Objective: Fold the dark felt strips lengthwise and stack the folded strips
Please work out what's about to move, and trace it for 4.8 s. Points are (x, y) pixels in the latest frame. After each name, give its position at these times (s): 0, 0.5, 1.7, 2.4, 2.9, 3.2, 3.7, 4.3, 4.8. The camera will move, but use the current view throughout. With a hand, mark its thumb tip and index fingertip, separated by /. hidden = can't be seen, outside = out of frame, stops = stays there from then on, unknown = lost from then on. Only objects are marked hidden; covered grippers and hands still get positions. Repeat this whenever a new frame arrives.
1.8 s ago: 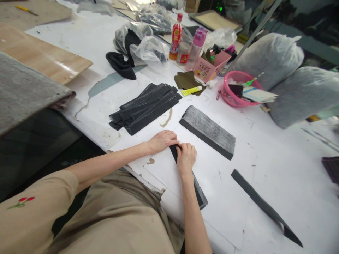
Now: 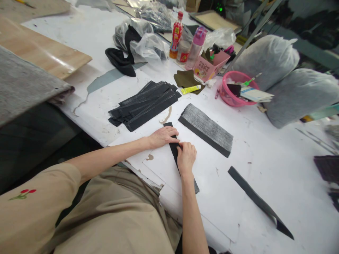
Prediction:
black felt strip with folded edge: (177, 155) (177, 152) (177, 155) (175, 154) (175, 155) (175, 153) (174, 152) (173, 151) (173, 149)
left hand: (175, 141)/(179, 142) (176, 143)/(179, 143) (176, 148)/(181, 149) (178, 149)/(180, 149) (178, 153)/(181, 153) (179, 156)/(182, 155) (180, 160)/(182, 160) (180, 161)/(185, 162) (182, 163)/(184, 162)
right hand: (180, 147)/(179, 146) (181, 147)/(180, 147) (183, 154)/(182, 154) (183, 153)/(182, 153) (184, 157)/(183, 157) (184, 159)/(183, 159) (185, 164)/(184, 163) (186, 167)/(185, 166) (187, 166)/(186, 166)

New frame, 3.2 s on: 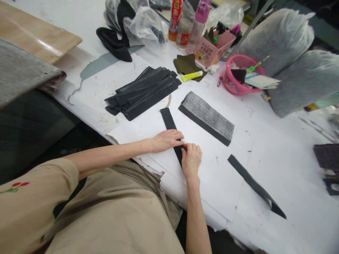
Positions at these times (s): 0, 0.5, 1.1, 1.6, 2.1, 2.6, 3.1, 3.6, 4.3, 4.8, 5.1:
left hand: (179, 144)/(182, 144) (180, 147)/(183, 148) (180, 149)/(185, 150) (182, 150)/(184, 150) (182, 153)/(185, 153) (183, 157)/(186, 156) (184, 160)/(187, 159) (185, 162)/(188, 161) (186, 165)/(188, 165) (187, 167)/(189, 167) (187, 168)/(188, 167)
right hand: (185, 147)/(183, 147) (186, 151)/(184, 151) (187, 154)/(185, 154) (187, 154)/(186, 154) (188, 157)/(187, 157) (190, 161)/(188, 160) (190, 164)/(189, 163) (190, 166)/(190, 165) (192, 169)/(190, 168) (192, 171)/(191, 170) (192, 171)/(192, 171)

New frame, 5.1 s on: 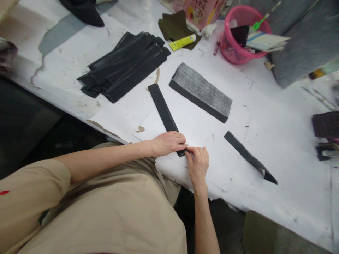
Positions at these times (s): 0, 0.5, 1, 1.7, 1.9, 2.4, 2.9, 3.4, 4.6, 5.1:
black felt strip with folded edge: (166, 118) (166, 117) (166, 118) (166, 118) (166, 118) (171, 122) (170, 124) (170, 126) (169, 121) (168, 124)
left hand: (182, 148)/(184, 147) (182, 148)/(185, 147) (182, 148)/(186, 147) (182, 149)/(186, 149) (182, 149)/(187, 149) (183, 147)/(188, 145) (172, 136)/(179, 122) (160, 105)/(163, 90) (160, 109)/(166, 97) (156, 101)/(161, 89)
right hand: (187, 151)/(188, 151) (188, 152)/(190, 149) (188, 153)/(188, 151) (189, 154)/(187, 153) (190, 156)/(186, 153) (183, 153)/(190, 142) (182, 152)/(189, 141) (182, 152)/(188, 141) (167, 138)/(178, 125) (176, 145)/(183, 136)

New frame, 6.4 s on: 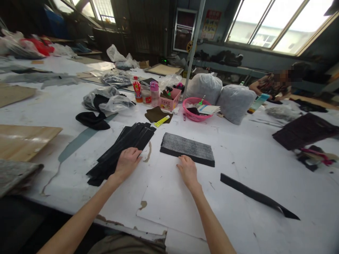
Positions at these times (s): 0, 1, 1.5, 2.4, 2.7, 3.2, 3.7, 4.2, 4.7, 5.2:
grey and black felt strip: hidden (188, 156) (188, 155) (290, 173) (191, 197) (186, 196) (186, 196) (187, 196) (191, 194) (191, 194)
narrow black strip: (258, 196) (258, 196) (258, 196) (258, 196) (258, 196) (258, 196) (252, 193) (268, 216) outside (191, 237)
left hand: (141, 156)/(142, 153) (160, 154)/(163, 152) (170, 163)/(174, 158) (175, 163)/(175, 156) (164, 172)/(166, 166) (171, 207)/(177, 200) (171, 206)/(178, 201) (173, 208)/(178, 205) outside (172, 226)/(163, 226)
right hand: (180, 164)/(179, 158) (182, 155)/(180, 151) (182, 153)/(182, 155) (270, 191)/(271, 188) (184, 202)/(181, 199) (237, 194)/(234, 190) (268, 201)/(261, 196) (282, 224)/(290, 228) outside (218, 253)/outside

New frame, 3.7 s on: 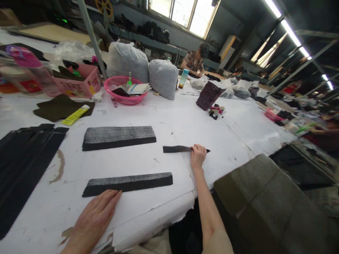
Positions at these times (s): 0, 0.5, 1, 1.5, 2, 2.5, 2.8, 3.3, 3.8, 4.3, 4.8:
narrow black strip: (186, 149) (186, 161) (136, 231) (133, 217) (128, 188) (133, 183) stops
left hand: (113, 204)/(122, 194) (114, 205)/(121, 197) (129, 248)/(129, 238) (107, 227)/(96, 234) (94, 194)/(81, 201) (96, 184)/(86, 193) (93, 185)/(87, 192) stops
right hand: (194, 149)/(191, 148) (193, 161)/(197, 161) (149, 224)/(149, 221) (162, 209)/(166, 211) (164, 183)/(169, 188) (166, 180)/(172, 186) stops

